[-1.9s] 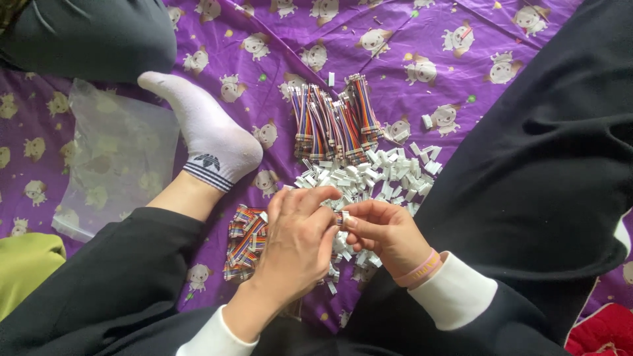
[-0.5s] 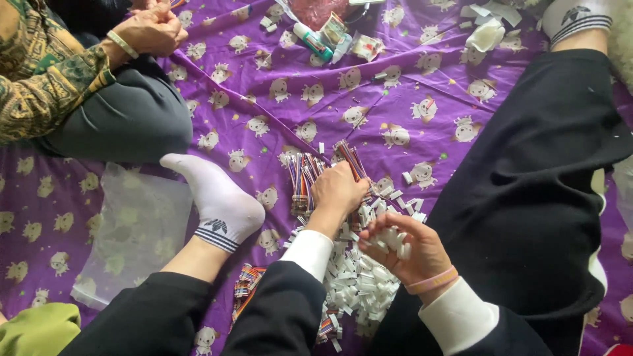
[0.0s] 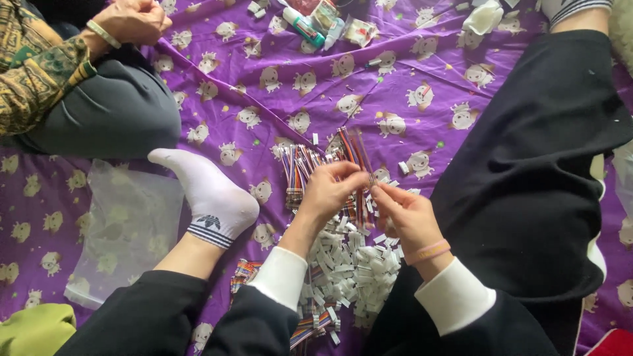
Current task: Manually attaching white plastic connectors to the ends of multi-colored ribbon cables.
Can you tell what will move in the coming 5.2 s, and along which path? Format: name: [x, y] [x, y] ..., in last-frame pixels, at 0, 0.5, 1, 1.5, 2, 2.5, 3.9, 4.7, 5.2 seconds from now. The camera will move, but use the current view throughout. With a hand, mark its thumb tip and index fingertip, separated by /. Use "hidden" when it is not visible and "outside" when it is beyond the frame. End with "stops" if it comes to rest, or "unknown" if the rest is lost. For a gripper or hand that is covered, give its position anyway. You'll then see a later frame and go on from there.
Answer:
multi-colored ribbon cable: [362, 158] [380, 166] [345, 212] [341, 283] [334, 263] [334, 266] [325, 272] [325, 272] [325, 264]
handful of white plastic connectors: [390, 223] [390, 234] [390, 245] [384, 253] [377, 262] [371, 256] [376, 258] [370, 258] [366, 259]
left hand: [373, 176]/[370, 177] [352, 193]/[350, 181] [341, 198]/[358, 193] [366, 258]/[377, 263] [342, 261]/[354, 261] [339, 271]/[349, 273] [332, 279]/[340, 284] [327, 281]/[333, 285] [326, 273]/[330, 288]
right hand: [373, 190]/[374, 185] [391, 193]/[386, 193] [362, 248]/[358, 244] [361, 239]/[354, 246] [367, 247]/[349, 242] [355, 264]/[346, 256] [352, 273]/[345, 260] [346, 271]/[342, 262] [339, 271]/[339, 261]

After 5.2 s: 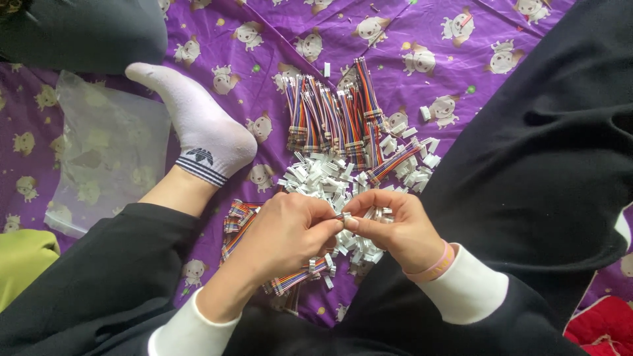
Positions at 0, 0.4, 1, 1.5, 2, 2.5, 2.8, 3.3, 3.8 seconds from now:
multi-colored ribbon cable: [334, 219] [337, 218] [330, 216] [298, 211] [268, 206] stops
multi-colored ribbon cable: [395, 161] [395, 161] [395, 161] [395, 161] [403, 167] [390, 169] [364, 175] [361, 183] [356, 201]
handful of white plastic connectors: [379, 214] [381, 211] [371, 217] [443, 179] [434, 185] [409, 194] [404, 200] [396, 210] [387, 221]
left hand: [333, 227]/[336, 243] [325, 226]/[332, 239] [328, 223]/[330, 235] [343, 197]/[341, 192] [386, 180]/[374, 170] [373, 202]/[375, 193] [369, 204]/[374, 197] [372, 207]/[382, 195] [362, 194]/[373, 187]
right hand: [347, 225]/[348, 213] [352, 219]/[350, 209] [341, 223]/[341, 213] [454, 126]/[425, 141] [423, 145]/[415, 148] [379, 187]/[373, 200] [368, 211]/[367, 218] [366, 218]/[367, 226] [357, 234]/[364, 240]

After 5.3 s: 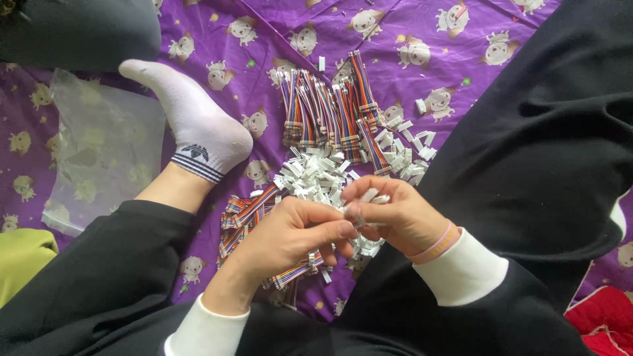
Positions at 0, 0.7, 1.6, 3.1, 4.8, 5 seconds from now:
multi-colored ribbon cable: [326, 233] [309, 240] [330, 214] [325, 207] [250, 200] [250, 200]
multi-colored ribbon cable: [373, 147] [373, 147] [373, 147] [373, 147] [334, 168] [336, 168]
handful of white plastic connectors: [375, 201] [382, 210] [384, 203] [369, 207] [376, 226] [380, 220]
left hand: [351, 228]/[360, 234] [333, 230]/[341, 235] [329, 221]/[336, 229] [321, 216]/[332, 226] [338, 176]/[340, 179] [345, 182]/[356, 188]
right hand: [355, 211]/[346, 198] [355, 224]/[347, 207] [352, 214]/[349, 203] [335, 213]/[334, 201] [352, 204]/[339, 204] [344, 204]/[349, 220]

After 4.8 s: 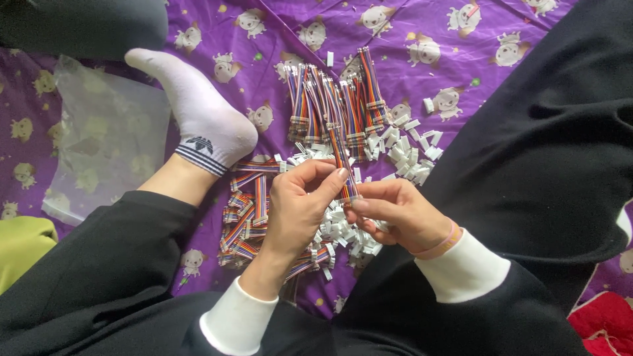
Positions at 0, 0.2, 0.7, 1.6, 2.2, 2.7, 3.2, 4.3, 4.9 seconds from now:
multi-colored ribbon cable: [342, 166] [345, 166] [336, 215] [334, 218] [340, 220] [334, 216] [335, 213] [336, 204] [335, 201]
handful of white plastic connectors: [382, 225] [386, 220] [397, 206] [388, 207] [382, 196] [388, 205] [386, 204] [380, 201] [377, 199]
left hand: [347, 174]/[348, 177] [355, 180]/[365, 186] [353, 184]/[364, 185] [350, 213]/[358, 211] [355, 229]/[363, 227] [339, 226]/[344, 232] [335, 221]/[340, 228] [333, 212]/[346, 223] [331, 212]/[331, 231]
right hand: [359, 203]/[346, 203] [350, 202]/[355, 218] [375, 175]/[364, 182] [369, 189]/[354, 178] [364, 207]/[357, 191] [362, 217]/[352, 200] [360, 214]/[351, 202] [350, 205]/[348, 192] [345, 207]/[344, 197]

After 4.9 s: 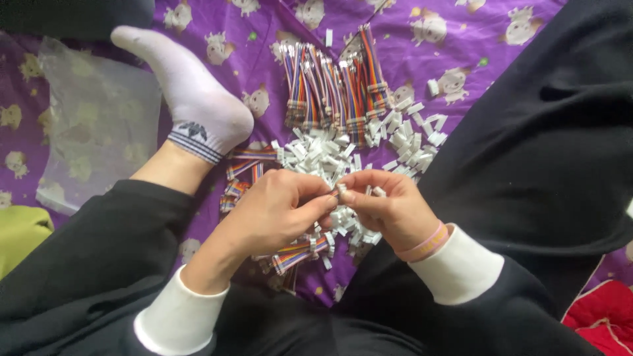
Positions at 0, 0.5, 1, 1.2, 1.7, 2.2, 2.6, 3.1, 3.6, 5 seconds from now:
multi-colored ribbon cable: [331, 195] [329, 198] [333, 188] [336, 187] [343, 191] [345, 196] hidden hidden hidden hidden
pile of ribbon cables with white connectors: [257, 213] [257, 213] [257, 213] [257, 213] [257, 213] [257, 213] [268, 220] [277, 225] [281, 227] outside
left hand: [327, 206]/[327, 226] [325, 203]/[328, 215] [333, 197]/[333, 185] [332, 195]/[337, 184] [341, 202]/[346, 186] [347, 190]/[346, 194] [282, 171]/[255, 127] [297, 276]/[266, 179] [283, 260]/[250, 175] outside
right hand: [342, 200]/[342, 190] [339, 204]/[339, 193] [358, 191]/[352, 179] [356, 192]/[350, 181] [353, 197]/[350, 190] [346, 201]/[344, 192] [335, 215]/[337, 221] [310, 299]/[311, 288] [293, 297]/[300, 294] [336, 174]/[319, 174]

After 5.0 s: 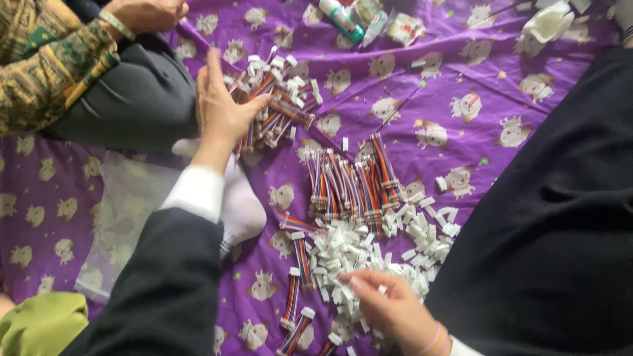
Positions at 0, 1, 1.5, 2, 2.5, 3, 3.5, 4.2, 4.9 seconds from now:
handful of white plastic connectors: hidden [397, 293] [392, 298] [386, 304] [392, 304] [391, 304] [392, 306] [393, 305] [401, 301]
pile of ribbon cables with white connectors: [271, 102] [262, 123] stops
ribbon cable with white connector: hidden [277, 266] [326, 306] [345, 336] [349, 336] [348, 336] [352, 336] stops
small bunch of ribbon cables with white connectors: [302, 260] [276, 278] [305, 328] [313, 306] [288, 298] [306, 355] [292, 349] [299, 334] [261, 206]
ribbon cable with white connector: [295, 333] [295, 333] [295, 333] [295, 333] [295, 333] [295, 338] [296, 344] [306, 325] hidden
ribbon cable with white connector: [327, 347] [327, 347] [327, 347] [327, 347] [327, 347] [318, 343] [313, 345] [323, 329] hidden
left hand: [266, 99]/[240, 68] [292, 278]/[291, 265] [342, 335]/[340, 333] [304, 297]/[325, 296] [290, 308]/[282, 306] outside [310, 353]/[309, 339] [315, 339]/[319, 319] [268, 196]/[265, 189]
right hand: [362, 277]/[345, 274] [368, 278]/[358, 270] [346, 302]/[340, 299] [353, 302]/[346, 301] [358, 301]/[351, 300] [361, 301]/[356, 302] [364, 301]/[358, 299] [364, 305]/[359, 305] [375, 301]/[367, 303]

